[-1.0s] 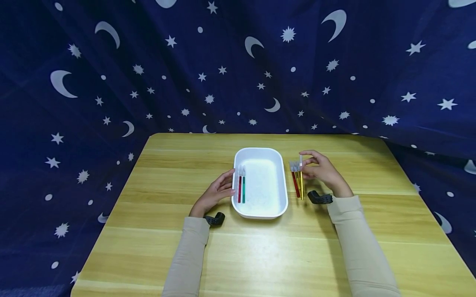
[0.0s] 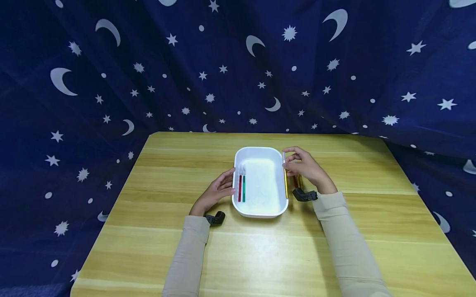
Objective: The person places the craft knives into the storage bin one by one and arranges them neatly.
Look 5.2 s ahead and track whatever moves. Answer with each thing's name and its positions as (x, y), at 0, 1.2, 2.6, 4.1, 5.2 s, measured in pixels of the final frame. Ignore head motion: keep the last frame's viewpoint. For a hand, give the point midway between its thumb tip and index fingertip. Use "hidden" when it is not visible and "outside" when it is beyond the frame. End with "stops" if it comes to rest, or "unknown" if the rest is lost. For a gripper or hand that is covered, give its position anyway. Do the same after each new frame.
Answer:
gold craft knife with clear cap: (286, 176) (266, 176) (250, 180) (245, 183) (246, 184)
right hand: (289, 158) (270, 160) (253, 166) (250, 172) (250, 167)

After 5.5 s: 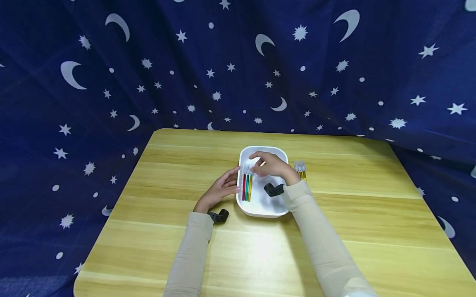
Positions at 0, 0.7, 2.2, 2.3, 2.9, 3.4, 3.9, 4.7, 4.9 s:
right hand: (256, 165) (272, 159) (311, 160) (312, 161) (312, 163) stops

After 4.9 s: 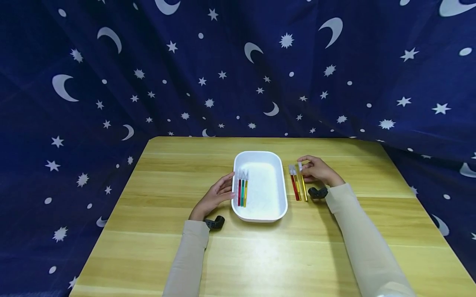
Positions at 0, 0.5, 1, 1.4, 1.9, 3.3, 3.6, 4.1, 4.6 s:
gold craft knife with clear cap: (303, 181) (301, 179) (295, 177) (288, 178) (279, 180) (257, 183) (254, 183) (251, 184) (250, 186)
right hand: (305, 167) (304, 163) (298, 160) (291, 161) (281, 164) (261, 167) (259, 168) (256, 171) (255, 173)

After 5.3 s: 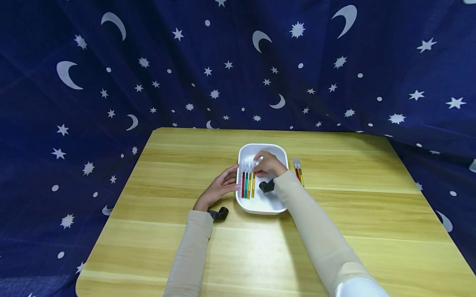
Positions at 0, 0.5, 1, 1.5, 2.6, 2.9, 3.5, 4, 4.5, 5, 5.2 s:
right hand: (259, 167) (259, 165) (263, 157) (273, 153) (291, 153) (295, 154) (304, 157) (308, 161) (309, 163) (307, 164) (306, 164)

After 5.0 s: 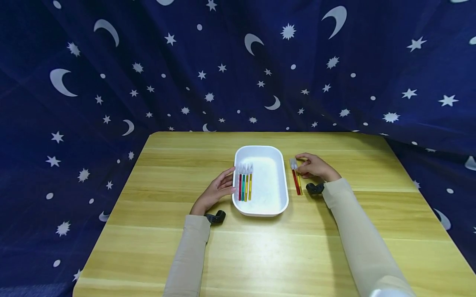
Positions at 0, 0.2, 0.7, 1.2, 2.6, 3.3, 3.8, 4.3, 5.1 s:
gold craft knife with clear cap: (298, 177) (299, 177) (301, 179) (302, 178) (297, 176) (284, 179) (276, 178) (267, 177) (255, 177)
right hand: (303, 164) (302, 165) (301, 166) (304, 165) (300, 160) (288, 161) (280, 160) (271, 160) (259, 160)

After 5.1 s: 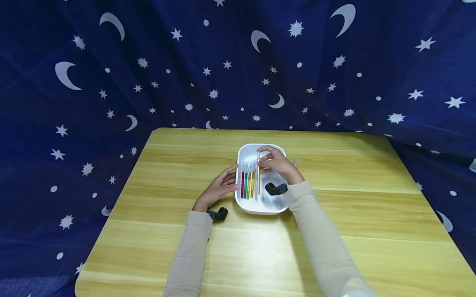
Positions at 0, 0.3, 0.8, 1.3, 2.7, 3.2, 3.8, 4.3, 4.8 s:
right hand: (263, 158) (262, 161) (263, 164) (262, 167) (265, 163) (277, 156) (295, 155) (301, 158) (306, 161)

